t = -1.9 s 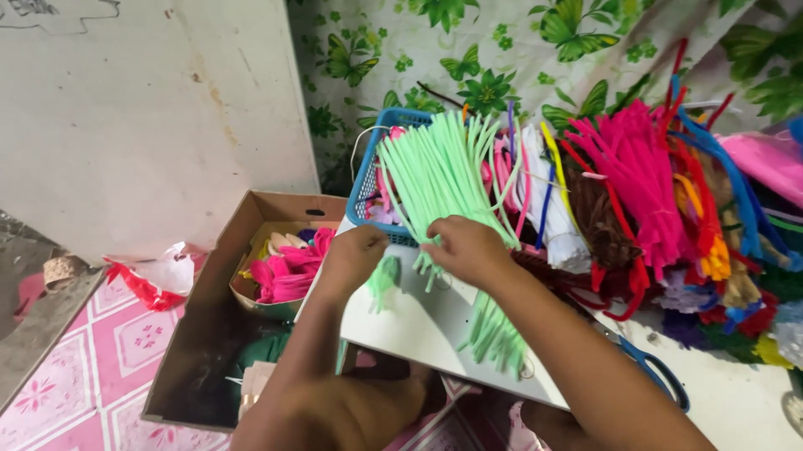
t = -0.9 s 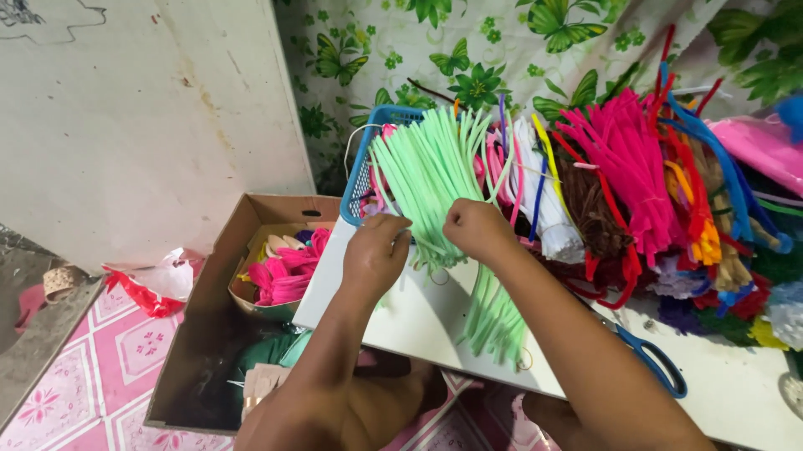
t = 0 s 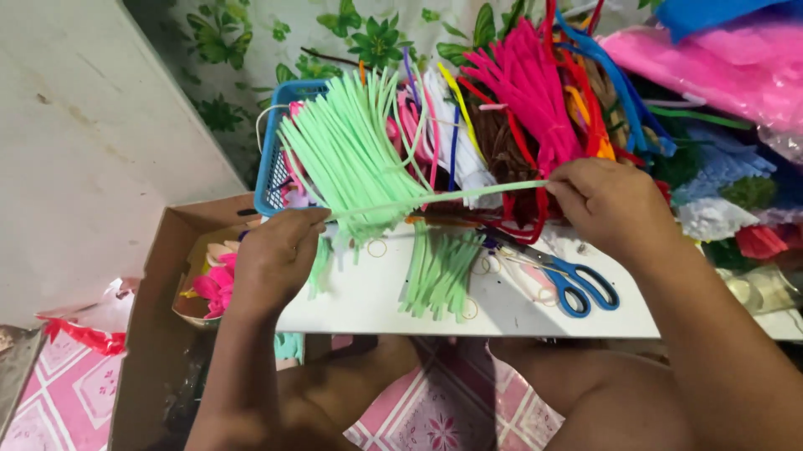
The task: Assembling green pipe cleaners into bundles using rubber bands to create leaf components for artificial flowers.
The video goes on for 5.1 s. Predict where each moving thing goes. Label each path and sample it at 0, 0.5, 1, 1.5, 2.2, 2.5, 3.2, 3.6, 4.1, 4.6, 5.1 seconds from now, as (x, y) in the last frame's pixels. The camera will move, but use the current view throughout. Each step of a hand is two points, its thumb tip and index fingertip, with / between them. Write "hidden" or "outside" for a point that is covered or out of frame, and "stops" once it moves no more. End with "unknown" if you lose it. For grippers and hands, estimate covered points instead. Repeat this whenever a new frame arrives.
long mint green pipe cleaner: (437, 197) (408, 160) (408, 169) (362, 192) (366, 235) (388, 249) (403, 249) (384, 229) (388, 241) (397, 245) (405, 248)
short mint green pipe cleaner piece: hidden hidden hidden hidden hidden hidden hidden hidden hidden (432, 213) (418, 238)
left hand: (315, 231)/(323, 216) (418, 245)/(414, 245) (429, 249)/(429, 250) (430, 249)/(422, 254) (409, 273)/(411, 254) (354, 246)/(361, 224) (339, 219)/(348, 212) (369, 214)/(381, 213) (380, 225)/(384, 222) (392, 231)/(395, 229) (392, 226)/(396, 222)
right hand: (558, 189)/(557, 181) (469, 241)/(468, 237) (456, 259)/(452, 258) (454, 274)/(445, 269) (454, 276)/(456, 288) (459, 279)/(458, 290) (465, 275)/(464, 283) (440, 268)/(437, 253) (436, 244)/(428, 234) (442, 225)/(434, 216) (441, 253)/(438, 252)

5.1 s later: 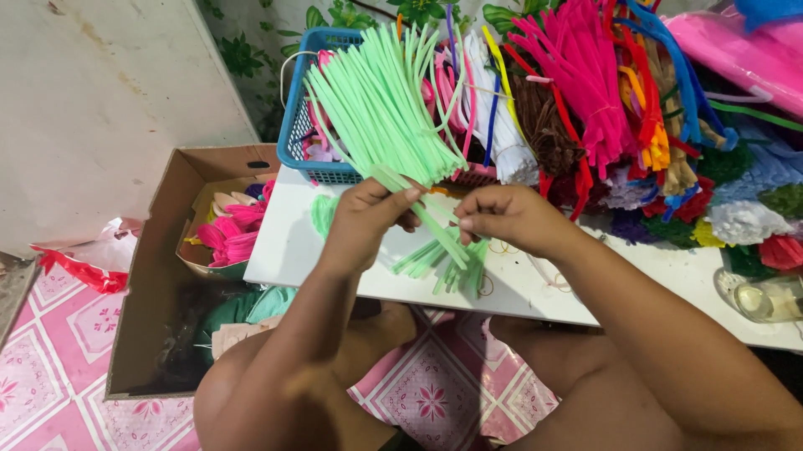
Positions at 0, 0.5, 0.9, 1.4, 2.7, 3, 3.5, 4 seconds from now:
long mint green pipe cleaner: (424, 218) (413, 210) (438, 221) (445, 226) hidden (480, 248) (455, 209) (456, 217)
short mint green pipe cleaner piece: (439, 209) (440, 208) (446, 211) (455, 234) hidden hidden hidden hidden
left hand: (413, 194)/(417, 189) (397, 186)/(405, 182) (426, 200)/(432, 194) (439, 213)/(441, 200) (466, 260)/(461, 261) (467, 254)/(463, 262) (453, 203)/(452, 205) (461, 198)/(459, 197)
right hand: (463, 226)/(459, 225) (478, 236)/(473, 234) (459, 230)/(455, 210) (463, 235)/(461, 227) (493, 271)/(492, 273) (495, 258)/(491, 254) (465, 212)/(462, 215) (450, 223)/(454, 235)

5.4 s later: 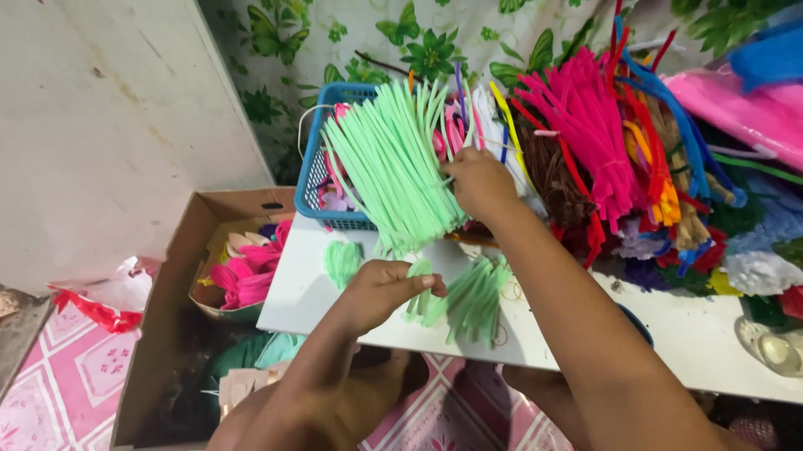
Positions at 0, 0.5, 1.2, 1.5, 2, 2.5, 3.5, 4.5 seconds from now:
long mint green pipe cleaner: (424, 288) (425, 268) (414, 255) hidden hidden hidden hidden (466, 378)
long mint green pipe cleaner: hidden (472, 248) (463, 299) (491, 320) (479, 259) (447, 283) (476, 300) (495, 346)
left hand: (434, 274)/(424, 297) (444, 268)/(440, 293) (419, 258)/(425, 272) (422, 268)/(427, 253) (384, 250)/(381, 243) (438, 288)/(432, 285) (455, 309)/(453, 302) (485, 366)/(464, 380)
right hand: (455, 182)/(447, 176) (495, 292)/(495, 271) (468, 304)/(466, 286) (470, 282)/(458, 261) (630, 230)/(595, 233) (465, 251)/(448, 231) (509, 243)/(481, 262) (500, 355)/(503, 342)

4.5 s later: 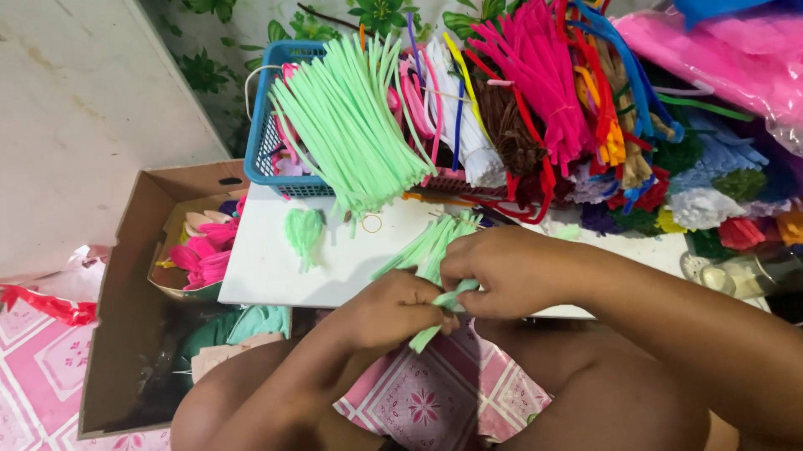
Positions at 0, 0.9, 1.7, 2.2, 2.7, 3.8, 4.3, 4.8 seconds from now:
long mint green pipe cleaner: (430, 328) (428, 333) (423, 338) (435, 324) (438, 312) (404, 261) (422, 253) (433, 252)
long mint green pipe cleaner: (457, 296) (451, 299) (466, 320) (460, 294) (453, 269) (414, 224) (436, 216) (449, 212)
thin wooden stick: hidden hidden hidden hidden hidden (595, 295) (541, 206) hidden
left hand: (448, 316)/(429, 331) (444, 307)/(444, 317) (449, 312)/(444, 324) (445, 301)/(448, 301) (453, 292)/(449, 296) (406, 237)/(407, 239) (427, 228)/(425, 231) (444, 224)/(442, 226)
right hand: (461, 303)/(464, 291) (461, 310)/(469, 299) (474, 309)/(471, 305) (480, 271)/(470, 260) (466, 286)/(467, 281) (593, 290)/(591, 293) (588, 269)/(583, 237) (732, 305)/(726, 257)

